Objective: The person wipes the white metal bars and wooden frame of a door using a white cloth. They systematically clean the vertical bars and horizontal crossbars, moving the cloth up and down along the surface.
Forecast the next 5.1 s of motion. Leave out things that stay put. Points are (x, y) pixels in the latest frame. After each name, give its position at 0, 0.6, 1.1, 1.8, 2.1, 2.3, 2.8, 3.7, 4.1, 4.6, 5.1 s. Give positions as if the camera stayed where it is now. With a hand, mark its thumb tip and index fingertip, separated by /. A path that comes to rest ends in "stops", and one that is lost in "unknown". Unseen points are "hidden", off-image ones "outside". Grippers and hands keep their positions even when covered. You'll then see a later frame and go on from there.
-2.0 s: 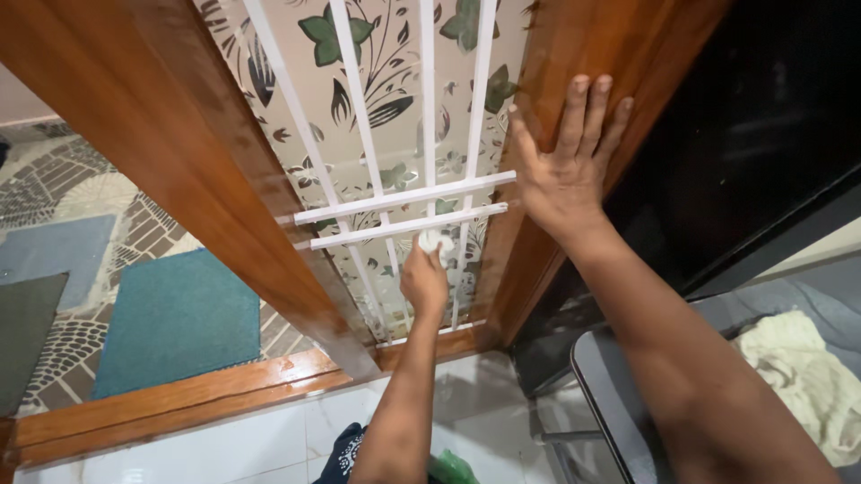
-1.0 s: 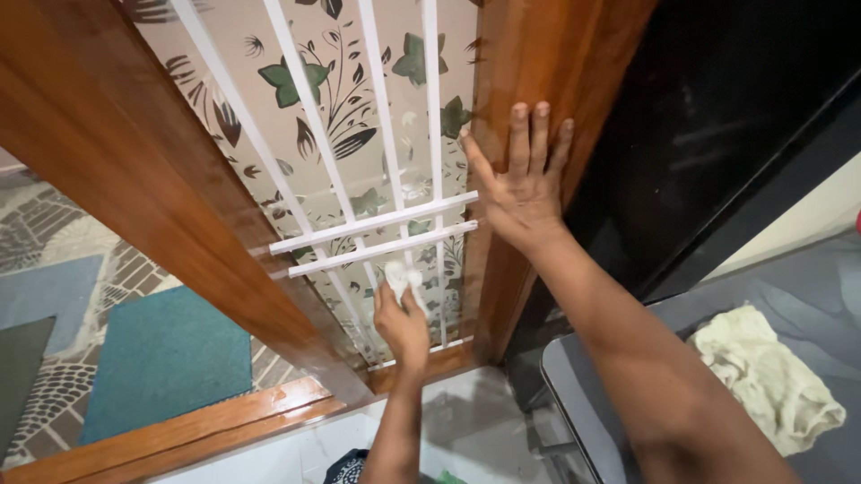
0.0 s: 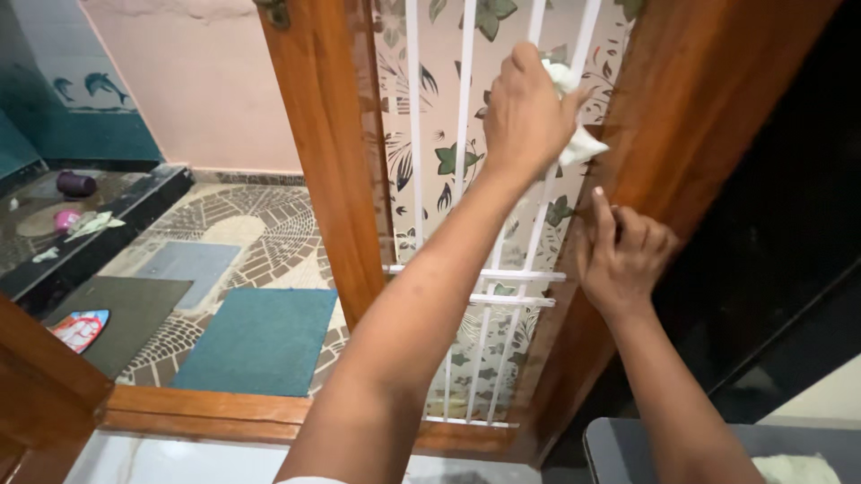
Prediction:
small white cloth: (572, 118) (521, 202) (517, 234) (492, 259) (482, 270) (483, 271) (506, 68) (509, 222) (536, 202) (557, 55) (529, 170)
left hand: (567, 81)/(533, 64) (510, 204)/(521, 180) (499, 242)/(511, 222) (493, 290)/(503, 278) (381, 230)/(384, 208) (364, 174)/(361, 142) (362, 183)/(374, 168) (363, 182)/(373, 170) stops
right hand: (579, 224)/(599, 191) (576, 225)/(609, 162) (575, 228)/(602, 173) (512, 274)/(513, 264) (486, 283)/(495, 268) (490, 289)/(498, 273) (539, 89)/(526, 64) (458, 241)/(512, 219) (484, 206)/(529, 197) (485, 86)/(551, 51) (472, 193)/(521, 168)

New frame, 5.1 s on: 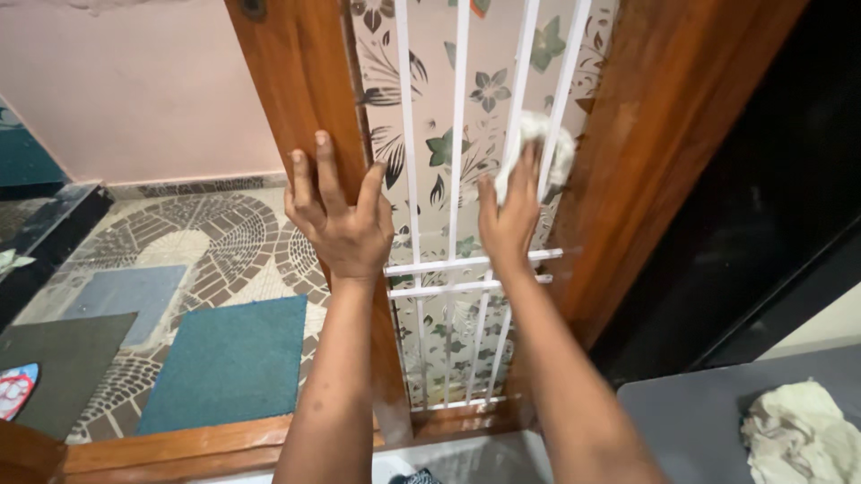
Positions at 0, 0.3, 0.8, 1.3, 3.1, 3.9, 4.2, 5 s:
small white cloth: (538, 148) (544, 109) (523, 179) hidden hidden (398, 36) (441, 101) (405, 126)
right hand: (481, 177)/(527, 146) (488, 147)/(533, 111) (515, 203)/(520, 192) unknown

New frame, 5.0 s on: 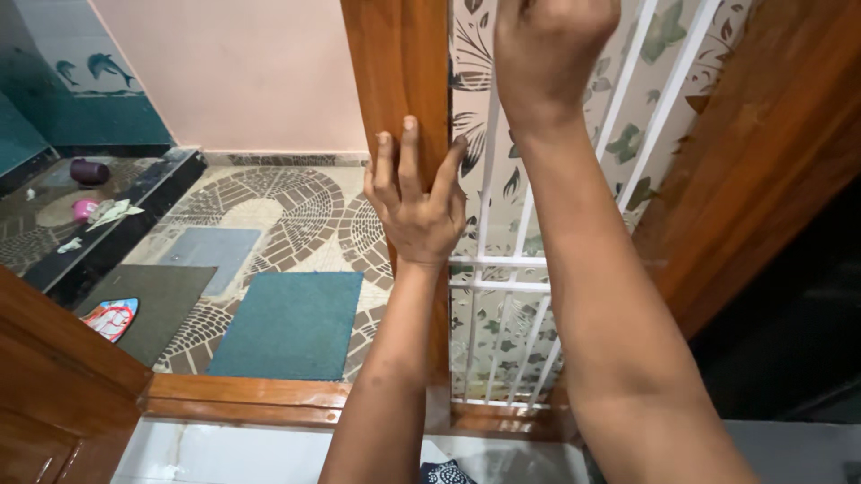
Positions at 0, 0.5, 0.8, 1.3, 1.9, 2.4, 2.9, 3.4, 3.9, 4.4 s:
small white cloth: (495, 112) (471, 126) (475, 227) (494, 247) (599, 259) (612, 278) (600, 279) (541, 276) (487, 272) (596, 278)
left hand: (446, 175)/(458, 147) (444, 202)/(446, 173) (446, 219)/(449, 193) stops

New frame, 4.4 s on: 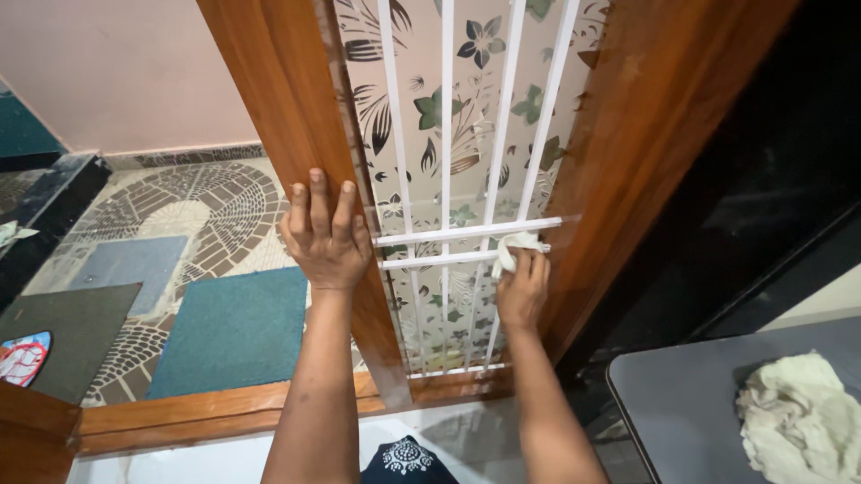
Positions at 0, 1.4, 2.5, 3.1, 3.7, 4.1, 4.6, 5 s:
small white cloth: (518, 249) (481, 269) (468, 349) (524, 264) (504, 308) (493, 328) (460, 272) (449, 270)
right hand: (510, 273)/(514, 252) (468, 272)/(498, 265) (458, 344)/(467, 334) (508, 265)/(530, 258) (490, 314)/(507, 305) (480, 338)/(490, 336) (451, 280)/(471, 267) (435, 276)/(445, 260)

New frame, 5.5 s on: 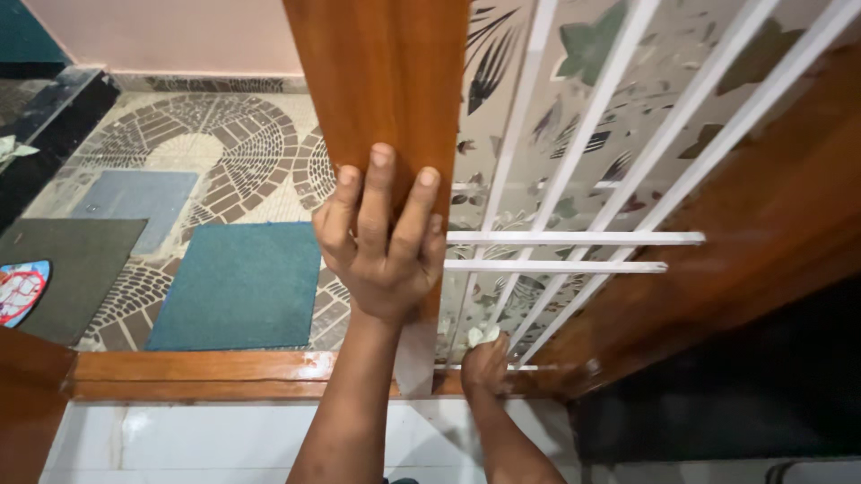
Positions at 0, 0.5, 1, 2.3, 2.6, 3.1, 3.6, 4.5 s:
small white cloth: (483, 335) (465, 342) (475, 284) (457, 341) (457, 344) (481, 277) (461, 311) (477, 280)
right hand: (480, 346)/(494, 338) (460, 352)/(478, 337) (467, 293)/(488, 268) (458, 341)/(466, 323) (450, 347)/(459, 331) (479, 291)/(482, 271) (462, 323)/(472, 300) (480, 297)/(480, 277)

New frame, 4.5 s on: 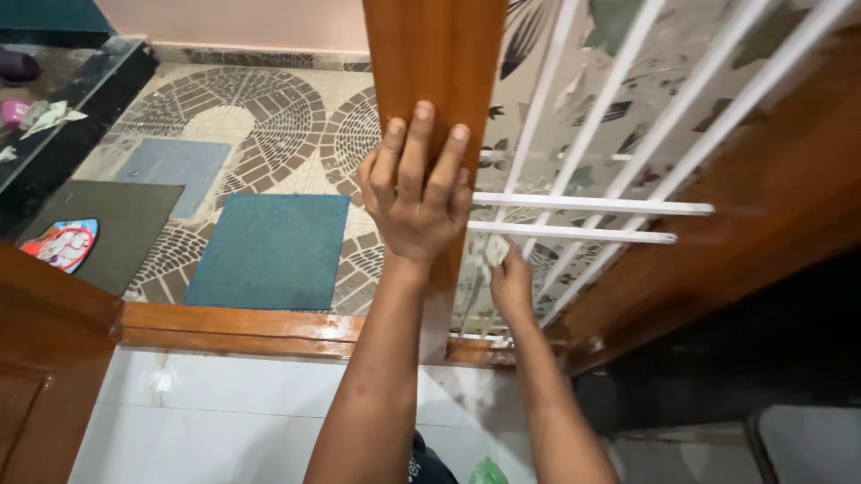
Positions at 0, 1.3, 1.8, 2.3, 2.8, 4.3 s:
small white cloth: (494, 251) (569, 166) (642, 115) outside (512, 165) (672, 122)
left hand: (461, 166)/(462, 132) (496, 76)/(418, 6) outside outside outside (509, 22)/outside
right hand: (496, 267)/(496, 249) (560, 178)/(583, 165) (637, 130)/(665, 109) outside (510, 173)/(528, 162) (652, 132)/(672, 134)

